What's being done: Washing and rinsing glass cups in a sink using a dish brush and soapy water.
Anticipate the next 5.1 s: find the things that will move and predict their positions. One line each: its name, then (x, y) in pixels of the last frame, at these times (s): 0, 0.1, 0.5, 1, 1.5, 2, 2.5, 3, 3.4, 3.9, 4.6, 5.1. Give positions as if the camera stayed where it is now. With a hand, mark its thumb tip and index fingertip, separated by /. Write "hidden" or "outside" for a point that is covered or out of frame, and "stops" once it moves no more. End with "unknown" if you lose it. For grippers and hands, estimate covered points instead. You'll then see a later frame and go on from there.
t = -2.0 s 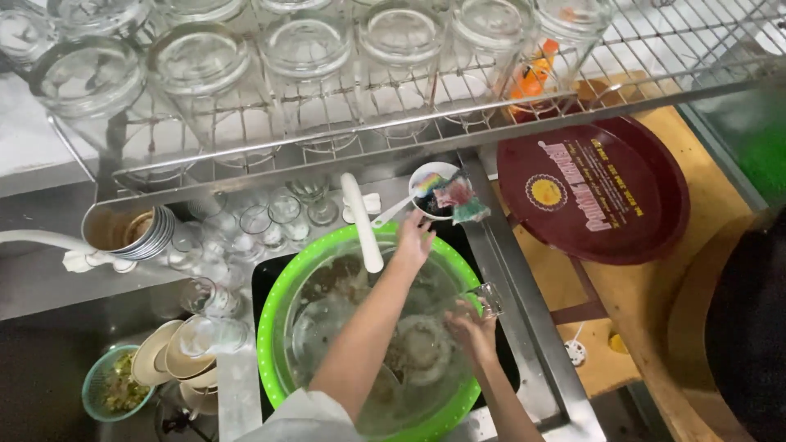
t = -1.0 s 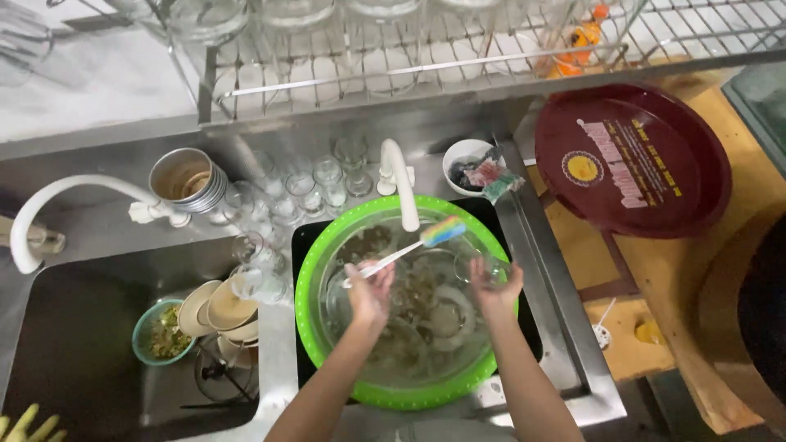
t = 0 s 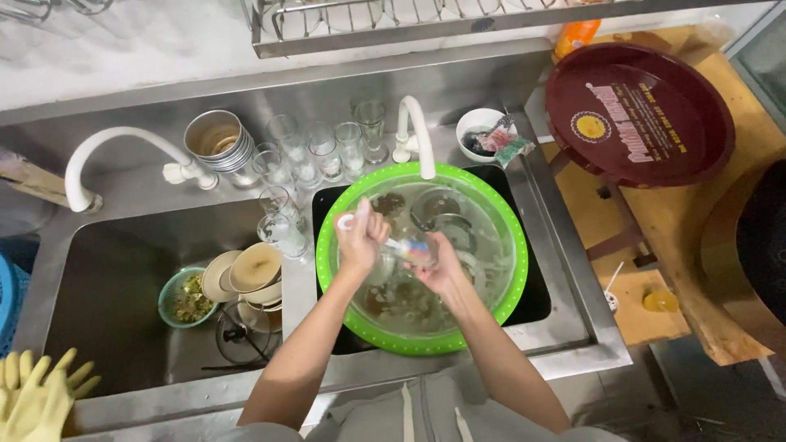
clear drinking glass with blue logo: (420, 253) (415, 255) (405, 255) (405, 241) (408, 250) (406, 243) (407, 243) (410, 236) (411, 238) (399, 251) (409, 228) (402, 230)
white-handled brush with rainbow sponge head: (388, 241) (382, 239) (369, 231) (342, 224) (349, 232) (357, 231) (369, 233) (371, 221) (378, 235) (363, 232) (364, 230) (356, 209)
left hand: (362, 197)/(363, 233) (356, 191)/(358, 226) (323, 178)/(332, 213) (280, 185)/(297, 211) (278, 188)/(296, 220) (295, 183)/(309, 216) (307, 186)/(322, 219) (322, 169)/(334, 204) (333, 185)/(342, 217) (305, 189)/(319, 212) (294, 190)/(312, 216) (280, 165)/(306, 194)
right hand: (422, 229)/(418, 243) (421, 235)/(414, 248) (417, 242)/(406, 253) (423, 222)/(420, 228) (427, 233)/(427, 236) (427, 229)/(428, 233) (433, 233)/(432, 235) (439, 230)/(439, 234) (443, 238)/(445, 240) (430, 238)/(430, 236) (441, 214)/(441, 220) (443, 216)/(438, 222)

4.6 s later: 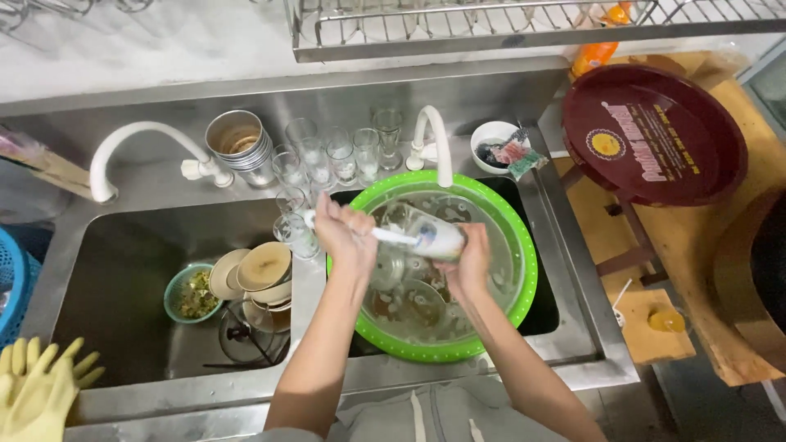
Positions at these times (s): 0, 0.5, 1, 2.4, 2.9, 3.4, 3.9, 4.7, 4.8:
white-handled brush with rainbow sponge head: (383, 235) (378, 214) (360, 228) (375, 233) (387, 225) (391, 235) (385, 228) (359, 211) (370, 229)
left hand: (316, 192)/(333, 218) (307, 167)/(329, 196) (288, 181)/(306, 211) (300, 186)/(319, 217) (308, 179)/(330, 212) (317, 187)/(336, 220) (304, 190)/(328, 224) (275, 177)/(299, 206) (296, 176)/(312, 211)
right hand: (460, 222)/(459, 229) (461, 224)/(456, 230) (475, 225)/(477, 229) (470, 225)/(470, 231) (469, 229)/(468, 236) (479, 220)/(477, 231) (476, 221)/(466, 232) (478, 222)/(475, 236) (475, 227)/(473, 239)

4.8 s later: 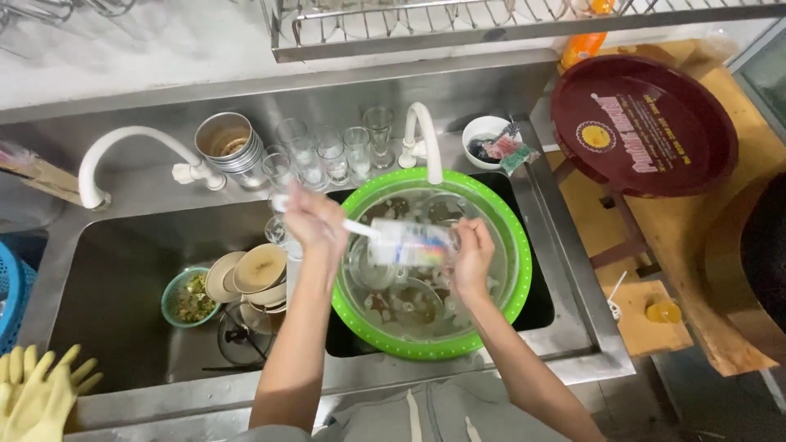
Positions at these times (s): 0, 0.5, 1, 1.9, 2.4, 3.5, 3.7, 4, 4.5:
clear drinking glass with blue logo: (414, 243) (428, 242) (427, 236) (422, 246) (435, 234) (525, 246) (524, 233) (520, 224) (528, 224)
white-handled brush with rainbow sponge head: (360, 228) (353, 231) (347, 220) (383, 235) (358, 214) (460, 171) (458, 146) stops
left hand: (283, 177)/(300, 212) (271, 187)/(291, 222) (257, 188)/(284, 218) (319, 190)/(332, 219) (278, 181)/(299, 210) (414, 186)/(421, 185) (433, 148)/(435, 147) (487, 150)/(489, 164) (516, 136)/(498, 150)
right hand: (466, 223)/(464, 235) (476, 224)/(473, 235) (480, 224)/(481, 234) (461, 225)/(464, 237) (481, 222)/(482, 233) (556, 246)/(528, 241) (551, 233)/(523, 229) (541, 224)/(513, 220) (552, 223)/(524, 220)

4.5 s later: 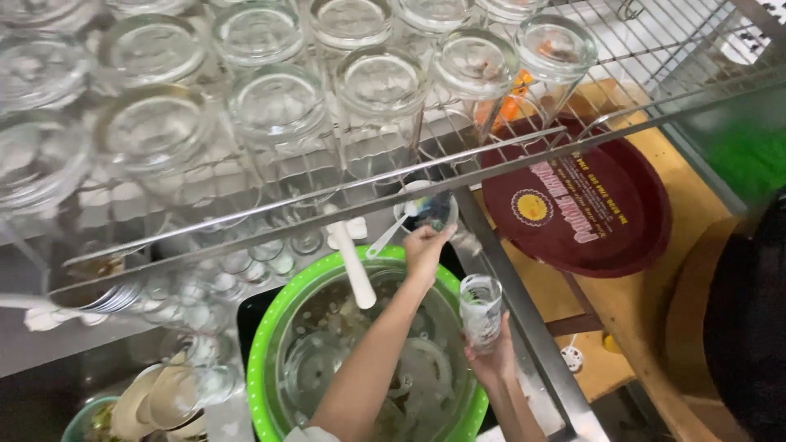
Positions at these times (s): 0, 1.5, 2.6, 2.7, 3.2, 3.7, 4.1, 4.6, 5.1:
clear drinking glass with blue logo: (481, 313) (400, 430) (393, 408) (386, 395) (388, 388) (377, 433) (401, 404) (373, 376) (370, 397)
pink and green dish sponge: (438, 228) (362, 403) (371, 426) (350, 405) (357, 386) (338, 431) outside (343, 363) (340, 397)
left hand: (452, 226)/(434, 247) (372, 407)/(373, 403) (384, 430)/(388, 422) (368, 409)/(373, 397) (362, 393)/(356, 396) (355, 431)/(357, 427) (394, 433)/(394, 437) (357, 374)/(352, 355) (360, 404)/(344, 400)
right hand: (506, 312)/(476, 306) (419, 383)/(414, 393) (398, 376)/(411, 390) (399, 356)/(403, 365) (387, 362)/(395, 364) (392, 406)/(390, 386) (387, 393)/(416, 409) (396, 330)/(396, 337) (385, 347)/(392, 346)

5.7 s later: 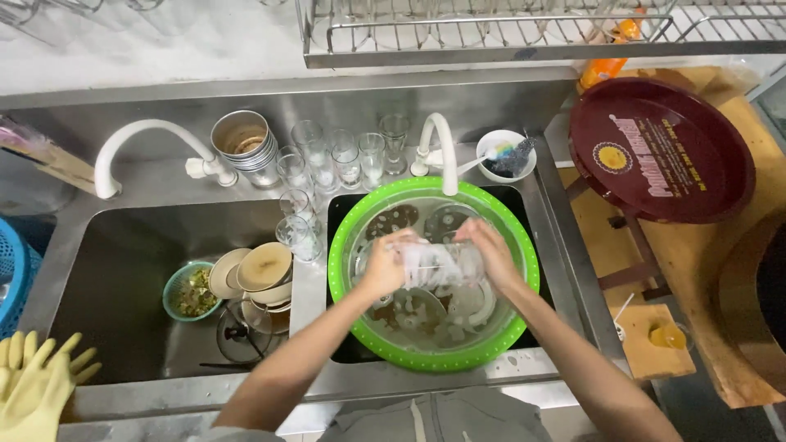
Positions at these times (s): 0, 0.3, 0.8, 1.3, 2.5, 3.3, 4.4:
clear drinking glass with blue logo: (442, 265) (444, 258) (451, 281) (444, 235) (470, 215) (433, 246) (460, 257)
pink and green dish sponge: (403, 258) (407, 255) (433, 246) (438, 241) (460, 260) (414, 217) (476, 207)
left hand: (423, 256)/(423, 254) (426, 254)/(426, 239) (432, 259)/(464, 242) (452, 229)/(442, 188) (475, 250)/(445, 194) (422, 169)/(426, 177) (482, 177)/(465, 136)
right hand: (471, 223)/(455, 236) (464, 225)/(465, 227) (455, 309)/(427, 266) (463, 217)/(424, 226) (476, 214)/(476, 204) (459, 214)/(405, 232) (493, 229)/(439, 233)

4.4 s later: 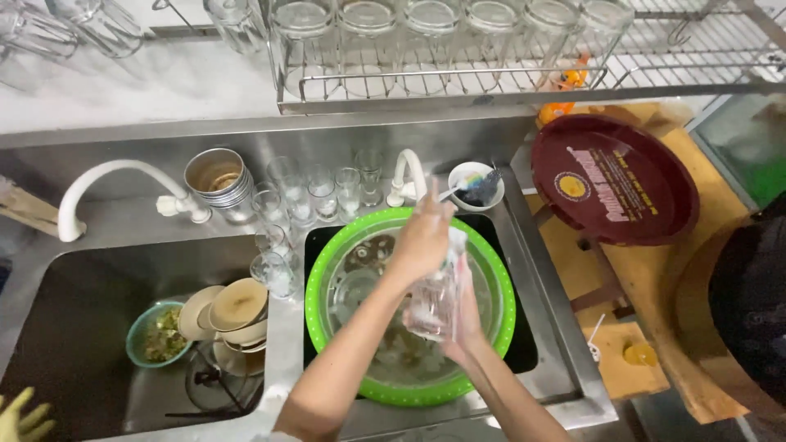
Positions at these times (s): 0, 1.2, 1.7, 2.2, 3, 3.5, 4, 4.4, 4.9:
clear drinking glass with blue logo: (437, 290) (449, 253) (421, 273) (423, 285) (423, 272) (421, 270) (449, 236) (443, 257) (457, 237)
pink and green dish sponge: (450, 242) hidden (409, 239) (404, 244) (417, 248) (389, 233) (386, 256) (383, 275) (380, 298)
left hand: (453, 214)/(437, 175) (461, 270)/(445, 221) (423, 206)/(411, 178) (421, 207)/(413, 237) (432, 240)/(415, 197) (400, 212)/(403, 231) (459, 256)/(444, 235) (459, 226)/(433, 219) (393, 276)/(391, 278)
right hand: (467, 261)/(416, 266) (437, 234)/(435, 235) (429, 247)/(402, 250) (431, 252)/(395, 267) (431, 242)/(415, 254) (435, 243)/(392, 260) (440, 235)/(445, 218) (449, 237)/(445, 227) (471, 218)/(444, 223)

